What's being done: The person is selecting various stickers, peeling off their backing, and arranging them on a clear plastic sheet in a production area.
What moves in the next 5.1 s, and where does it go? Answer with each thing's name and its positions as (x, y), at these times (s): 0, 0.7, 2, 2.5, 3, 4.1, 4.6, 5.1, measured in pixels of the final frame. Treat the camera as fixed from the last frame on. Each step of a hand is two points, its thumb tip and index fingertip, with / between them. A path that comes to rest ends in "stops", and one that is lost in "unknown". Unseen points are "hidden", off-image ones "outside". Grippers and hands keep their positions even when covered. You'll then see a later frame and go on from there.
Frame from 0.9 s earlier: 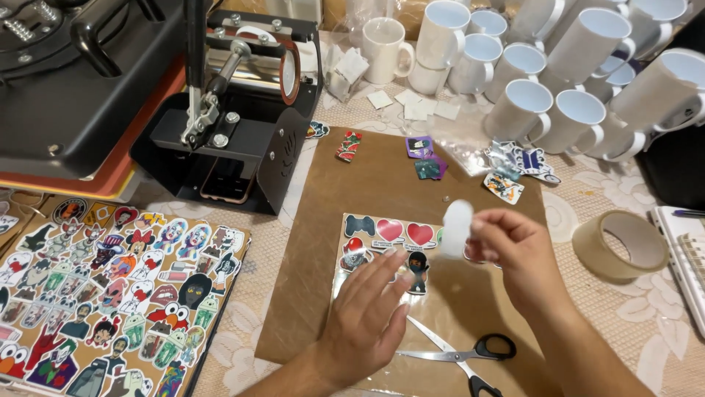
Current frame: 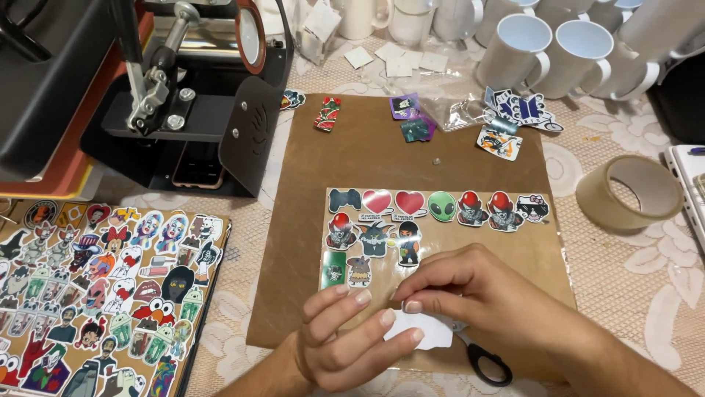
ninja character sticker: (420, 330) (429, 332) (449, 241) (443, 242) (437, 243) (434, 243) (423, 244) (427, 241)
left hand: (406, 344)/(417, 334) (407, 330)/(417, 328) (394, 277)/(371, 226) (425, 321)/(417, 255) (425, 320)/(423, 257) (428, 329)/(418, 254) (416, 312)/(399, 242) (342, 262)/(313, 213)
right hand: (404, 305)/(392, 305) (406, 307)/(394, 312) (458, 228)/(453, 211) (445, 236)/(452, 214) (439, 239)/(450, 214) (434, 260)/(440, 255) (433, 261)/(424, 216) (348, 350)/(325, 326)

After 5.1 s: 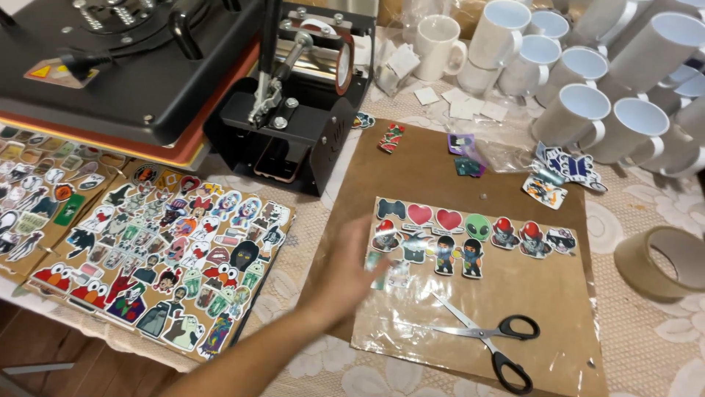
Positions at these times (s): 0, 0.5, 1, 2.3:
black-handled scissors: (483, 333) (483, 333) (483, 346) (600, 323)
clear plastic sheet with rows of stickers: (477, 293) (477, 293) (480, 289) (445, 267)
left hand: (393, 262)/(373, 216) (356, 240)/(349, 233) (381, 253)/(384, 241) (444, 320)/(455, 308)
right hand: (376, 346)/(361, 319) (517, 378)/(536, 325) (497, 379)/(490, 332) (626, 313)/(599, 290)

